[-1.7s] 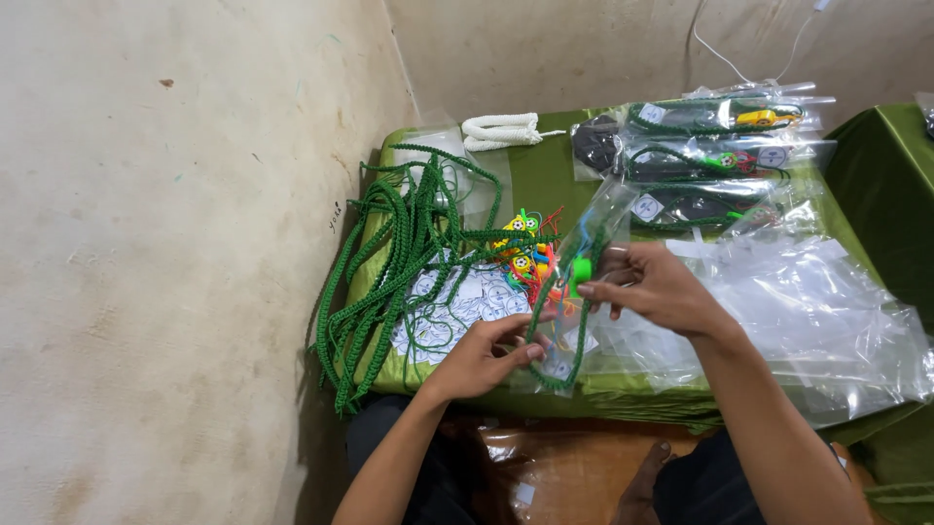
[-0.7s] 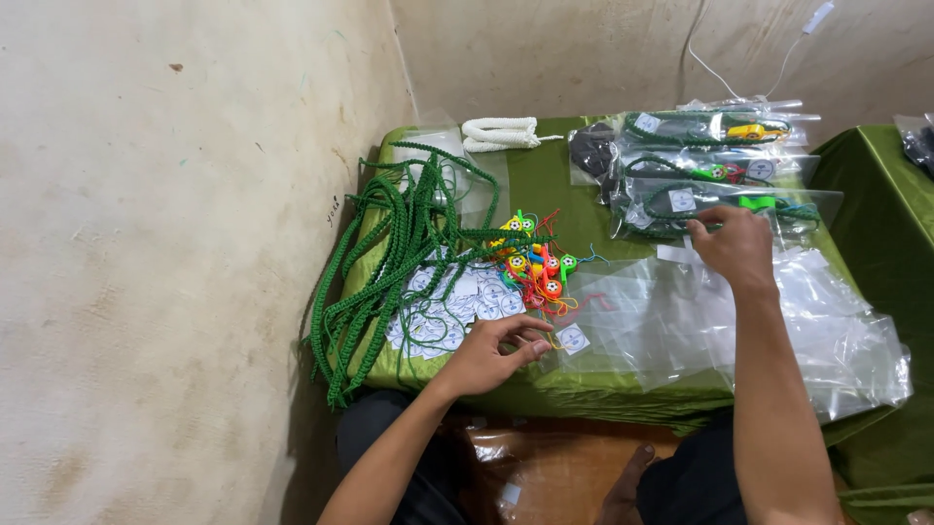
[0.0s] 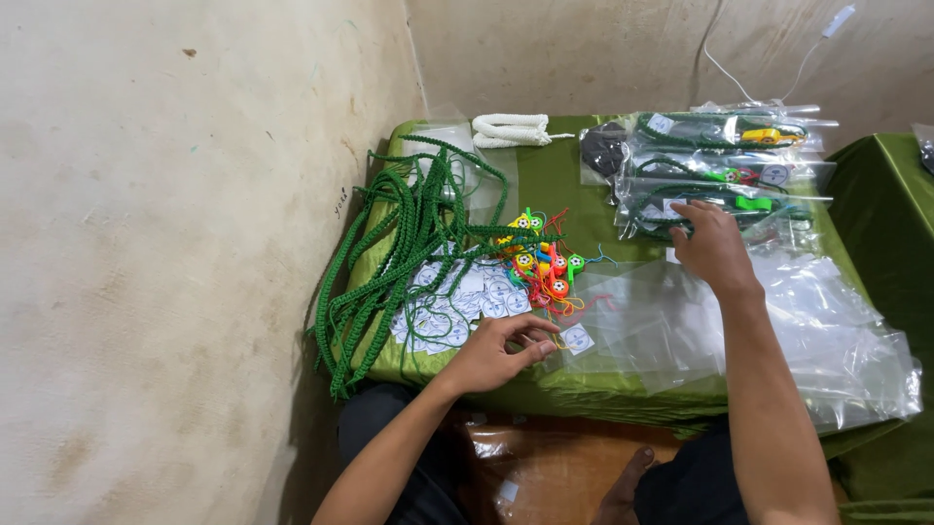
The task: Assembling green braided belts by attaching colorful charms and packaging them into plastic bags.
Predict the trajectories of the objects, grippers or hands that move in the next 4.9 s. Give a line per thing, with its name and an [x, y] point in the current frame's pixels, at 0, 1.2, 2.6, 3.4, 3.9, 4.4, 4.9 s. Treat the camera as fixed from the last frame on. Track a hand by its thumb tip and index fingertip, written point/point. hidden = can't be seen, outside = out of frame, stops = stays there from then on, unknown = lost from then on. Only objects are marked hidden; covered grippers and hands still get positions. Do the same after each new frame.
clear bag with green braided cord and green whistle: [725, 209] [696, 222] stops
green braided cord: hidden hidden [438, 239] hidden hidden [699, 149] [588, 267]
left hand: [551, 345]/[556, 330] [525, 333]/[519, 309] [436, 263]/[438, 262] [439, 263]/[434, 261] [433, 267]/[429, 266] [383, 289]/[436, 244] [500, 320]/[517, 313]
right hand: [677, 233]/[674, 207] [659, 299]/[649, 273] [429, 236]/[442, 243] unknown

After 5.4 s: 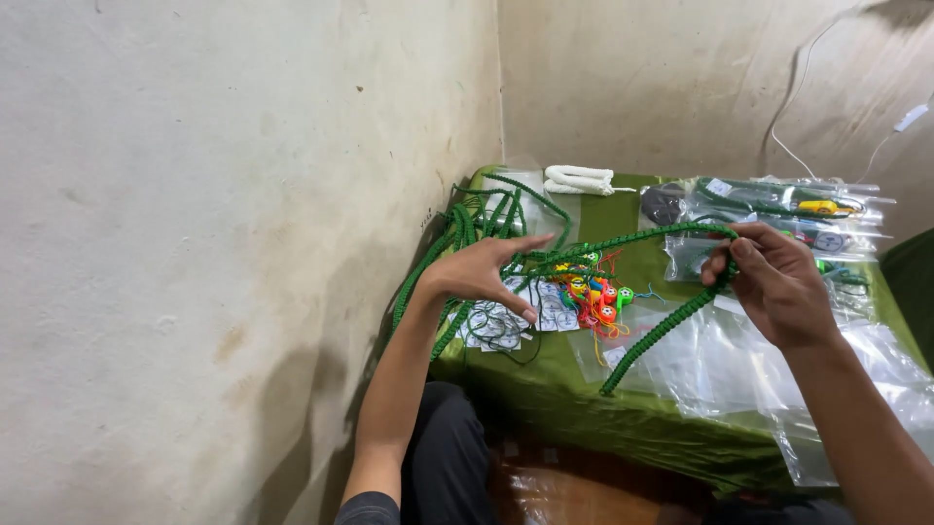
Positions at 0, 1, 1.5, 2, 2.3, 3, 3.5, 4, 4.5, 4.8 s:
green braided cord: [649, 233] [613, 264] [623, 274] [612, 254] [606, 256] [584, 267] [584, 329] [568, 328] [562, 324] [561, 321]
orange soccer-ball whistle with red string: [607, 314] [607, 314] [607, 314] [607, 314] [607, 314] [607, 314] [607, 314] [607, 314] [606, 295] [624, 237]
left hand: [533, 319]/[555, 234] [530, 265]/[514, 271] [492, 280]/[495, 288] [473, 258]/[473, 262] [465, 254]/[465, 258] [447, 241]/[449, 245] [483, 282]/[472, 283] [539, 312]/[536, 307] [550, 318]/[546, 317] [553, 322]/[552, 316]
right hand: [738, 247]/[724, 237] [762, 300]/[734, 286] [819, 269]/[799, 262] [812, 256]/[799, 246] [808, 258]/[800, 250] [800, 292]/[789, 278] [785, 345]/[777, 347] [629, 302]/[626, 302] [606, 304]/[611, 295] [627, 252]/[625, 236]

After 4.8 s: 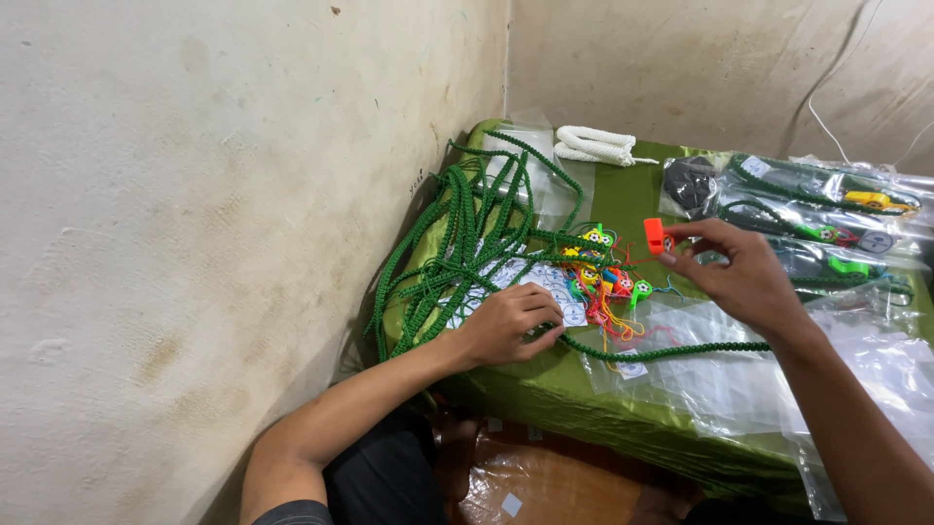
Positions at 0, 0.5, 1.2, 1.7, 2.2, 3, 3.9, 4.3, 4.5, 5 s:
green braided cord: [581, 347] [645, 360] [645, 360] [645, 360] [645, 360] [645, 360] [625, 352] stops
orange soccer-ball whistle with red string: [658, 238] [766, 216] [921, 160] [862, 318] [767, 392] stops
left hand: [563, 333]/[563, 324] [617, 326]/[611, 265] [666, 312]/[700, 346] [657, 335]/[673, 326] [693, 338]/[711, 312] [720, 351]/[729, 300] [694, 361]/[697, 346] [685, 358]/[691, 348] stops
right hand: [663, 260]/[661, 238] [758, 253]/[761, 208] [901, 192]/outside [883, 343]/[879, 327] [789, 374]/[793, 341] [706, 371]/[710, 361] [836, 364]/[836, 348] [812, 355]/[809, 340] [812, 357]/[809, 342] [820, 363]/[820, 337]

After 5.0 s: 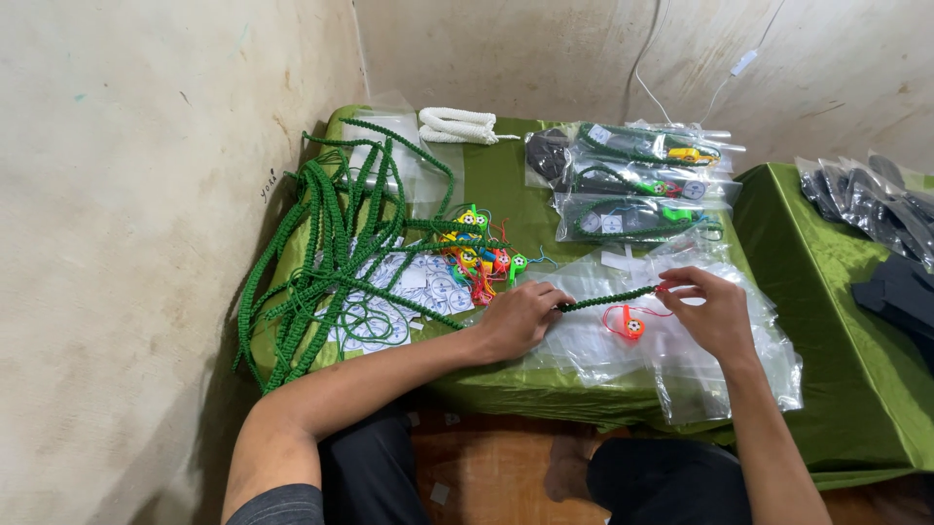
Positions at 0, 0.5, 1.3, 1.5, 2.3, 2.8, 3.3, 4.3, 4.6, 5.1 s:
green braided cord: [504, 324] [501, 318] [462, 324] [462, 324] [462, 324] [462, 324] [498, 325] stops
left hand: [560, 313]/[567, 307] [568, 312]/[571, 292] [582, 303]/[585, 297] [581, 301]/[580, 295] [571, 301]/[572, 300] [578, 311]/[578, 307] [561, 313]/[568, 295] [559, 306]/[571, 299] [560, 308]/[572, 302] [546, 314]/[579, 295]
right hand: [665, 299]/[662, 277] [674, 289]/[669, 284] [593, 306]/[591, 298] [580, 319]/[586, 290] [603, 313]/[607, 285] [596, 310]/[594, 303] [650, 290]/[646, 289] [655, 282]/[651, 271] [657, 286]/[655, 282] [669, 283]/[671, 283]

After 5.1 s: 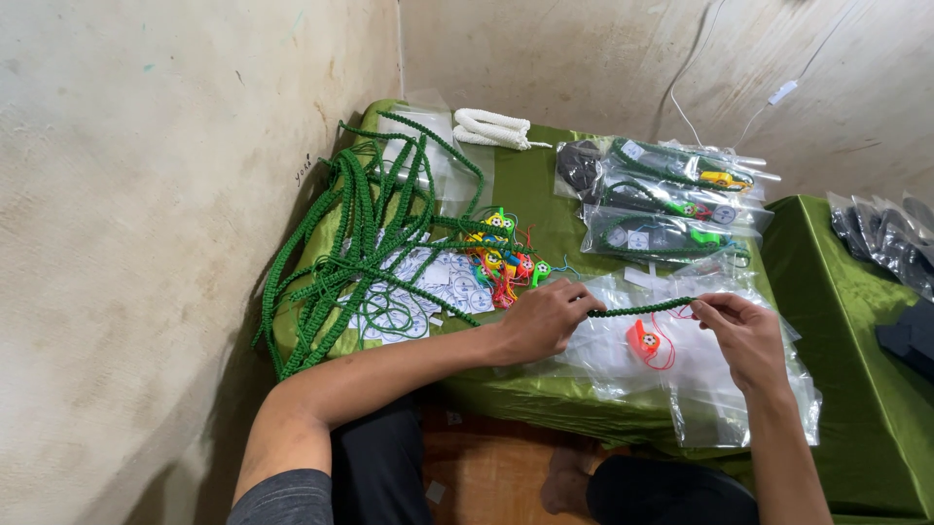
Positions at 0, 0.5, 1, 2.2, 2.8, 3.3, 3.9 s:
green braided cord: [528, 322] [546, 324] [592, 321] [593, 337] [574, 319] [471, 377] [459, 372]
orange soccer-ball whistle with red string: [645, 341] [647, 340] [652, 338] [641, 340] [616, 303] [596, 305] [579, 325]
left hand: [566, 322]/[602, 306] [596, 323]/[606, 308] [614, 330]/[620, 313] [612, 338]/[617, 330] [601, 317]/[608, 317] [591, 308]/[598, 319] [590, 304]/[601, 291]
right hand: [693, 304]/[695, 304] [663, 316]/[668, 310] [618, 326]/[625, 320] [726, 299]/[735, 300] [803, 292]/[805, 300] [662, 306]/[669, 282] [586, 322]/[577, 284]

